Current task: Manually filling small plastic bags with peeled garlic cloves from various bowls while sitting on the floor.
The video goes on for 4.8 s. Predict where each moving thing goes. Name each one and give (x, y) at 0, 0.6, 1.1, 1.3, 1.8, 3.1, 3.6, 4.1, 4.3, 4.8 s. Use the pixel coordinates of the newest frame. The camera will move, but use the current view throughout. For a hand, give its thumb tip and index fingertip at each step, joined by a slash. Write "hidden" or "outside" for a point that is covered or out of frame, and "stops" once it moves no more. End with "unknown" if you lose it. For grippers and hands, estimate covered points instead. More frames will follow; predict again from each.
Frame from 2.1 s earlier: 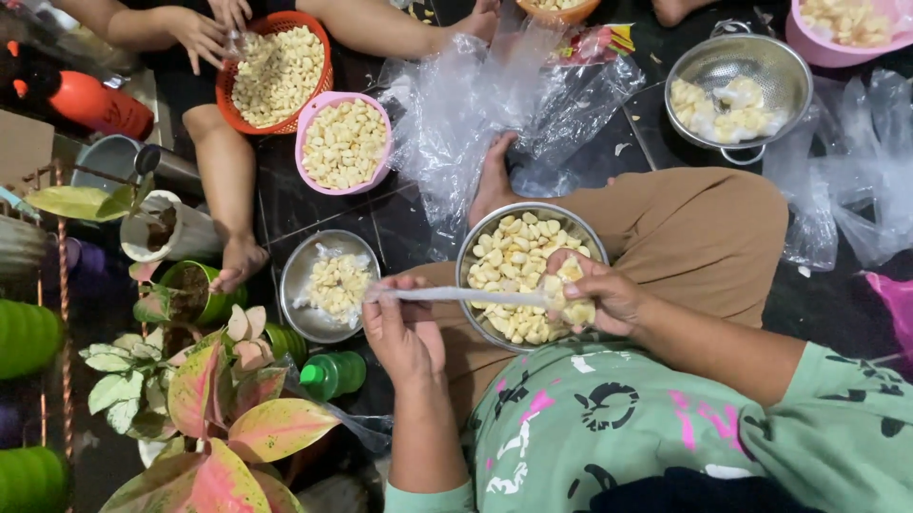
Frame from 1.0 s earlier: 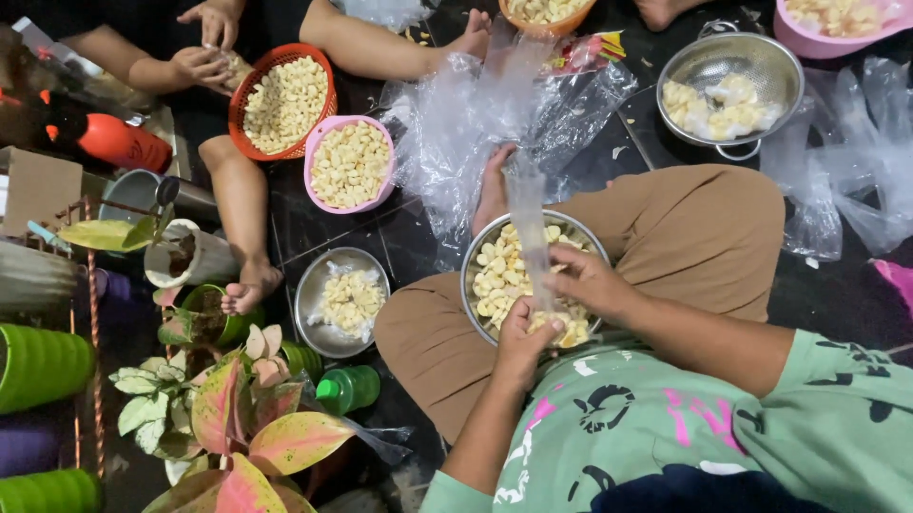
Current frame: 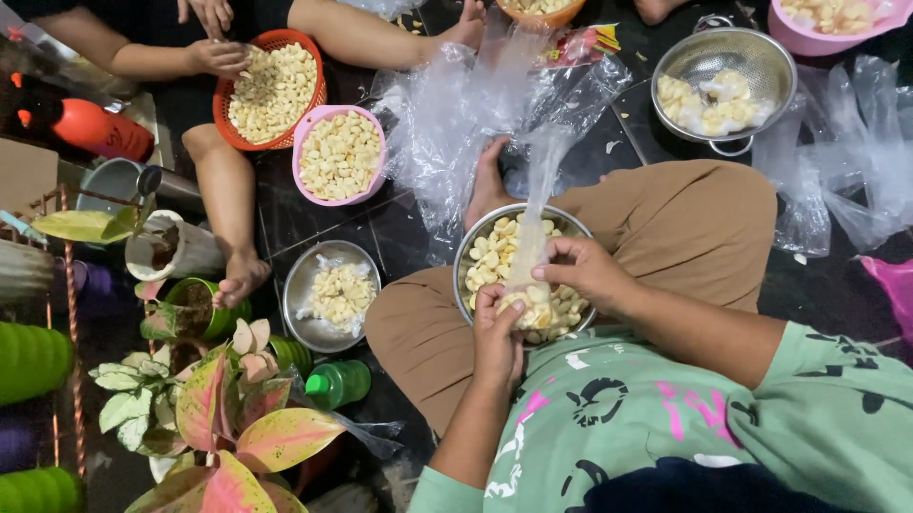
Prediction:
small plastic bag of garlic: (529, 282) (541, 284) (516, 273) (502, 272) (500, 290) (501, 278) (502, 86) hidden hidden hidden
left hand: (521, 303)/(505, 295) (538, 317)/(517, 299) (481, 313)/(465, 295) (447, 309)/(432, 291) (505, 312)/(479, 264) (456, 279)/(452, 275) (367, 221)/(309, 177) (538, 304)/(541, 280) (523, 292)/(529, 273) (449, 269)/(443, 236)
right hand: (533, 278)/(540, 269) (559, 235)/(559, 237) (606, 178)/(612, 185) (599, 199)/(598, 207) (507, 298)/(492, 255) (507, 293)/(490, 245) (523, 76)/(510, 82) (510, 69)/(505, 74) (557, 90)/(568, 74) (681, 120)/(704, 122)

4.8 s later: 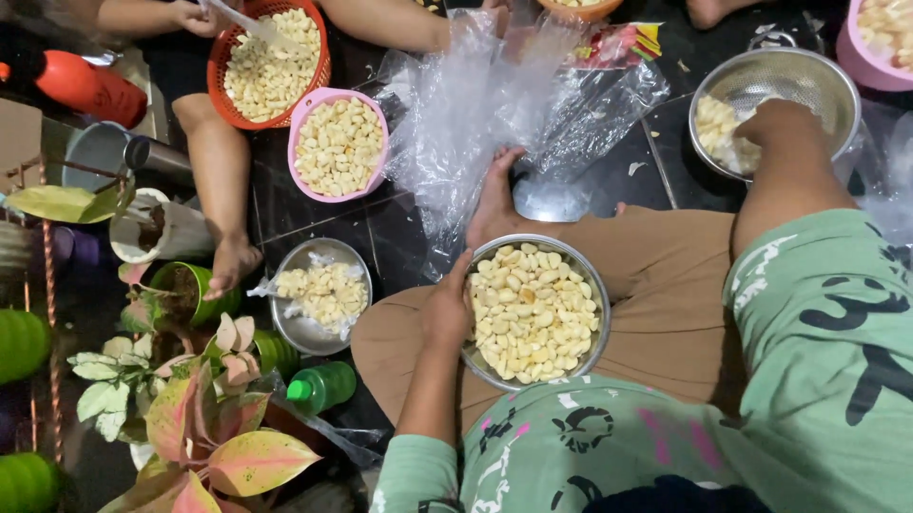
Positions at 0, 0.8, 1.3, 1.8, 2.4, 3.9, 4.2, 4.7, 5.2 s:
small plastic bag of garlic: hidden hidden (722, 101) (513, 273) (552, 351) (589, 300) (559, 325) (534, 320) (536, 331)
left hand: (470, 284)/(465, 249) (511, 322)/(494, 283) (531, 332)/(512, 285) (517, 310)/(452, 257) (553, 337)/(559, 348) (437, 316)/(429, 321) (554, 359)/(503, 296) (532, 325)/(519, 305) (512, 337)/(511, 312)
right hand: (735, 135)/(760, 139) (726, 139)/(776, 112) (744, 84)/(744, 81) (519, 222)/(519, 227) (546, 190)/(542, 195) (669, 290)/(655, 267) (581, 333)/(584, 299) (541, 233)/(530, 180) (524, 134)/(500, 58)

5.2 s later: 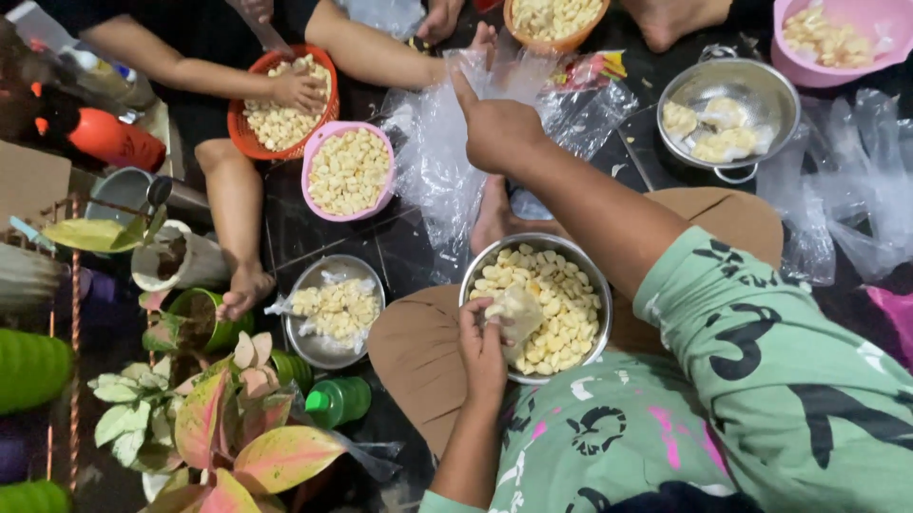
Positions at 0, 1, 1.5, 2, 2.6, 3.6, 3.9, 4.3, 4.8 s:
small plastic bag of garlic: (515, 313) (542, 309) (506, 289) (482, 267) (463, 68) hidden hidden hidden hidden
small plastic bag of garlic: (679, 120) (679, 120) (679, 120) (679, 120) (679, 120) (679, 120) (664, 102) (640, 75) (579, 222)
left hand: (494, 322)/(490, 298) (534, 310)/(538, 307) (488, 278)/(489, 277) (408, 273)/(449, 240) (491, 298)/(482, 272) (483, 305)/(476, 278) (486, 311)/(472, 277) (551, 353)/(548, 305) (540, 365)/(538, 325)
right hand: (487, 134)/(460, 70) (487, 165)/(466, 120) (513, 202)/(486, 222) (492, 255)/(490, 239) (475, 68)/(480, 57) (668, 130)/(666, 104) (667, 131)/(680, 105) (661, 74)/(663, 72) (591, 219)/(590, 216)

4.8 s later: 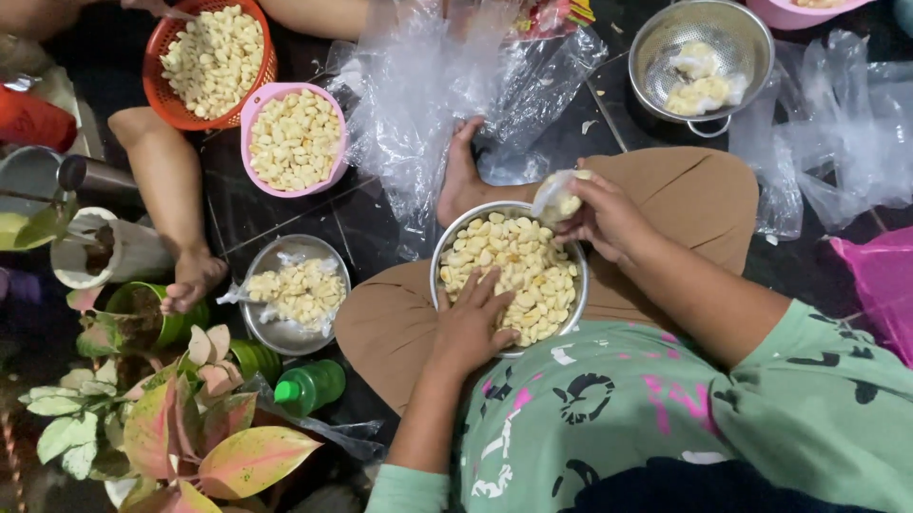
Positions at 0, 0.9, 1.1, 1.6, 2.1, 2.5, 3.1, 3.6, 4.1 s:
small plastic bag of garlic: (559, 198) (506, 297) (497, 300) (513, 313) (535, 327) (530, 338) (514, 297) (462, 288) (507, 312)
left hand: (522, 343)/(519, 301) (495, 298)/(489, 292) (485, 294)/(481, 288) (508, 299)/(502, 294) (522, 308)/(506, 311) (544, 326)/(544, 301) (523, 316)/(502, 296) (438, 322)/(399, 291) (511, 311)/(486, 265)
right hand: (570, 187)/(569, 183) (500, 252)/(497, 200) (451, 162)/(411, 85) (515, 305)/(518, 290) (525, 282)/(532, 298) (535, 193)/(539, 227) (503, 242)/(501, 243) (577, 177)/(579, 179) (510, 299)/(491, 251)

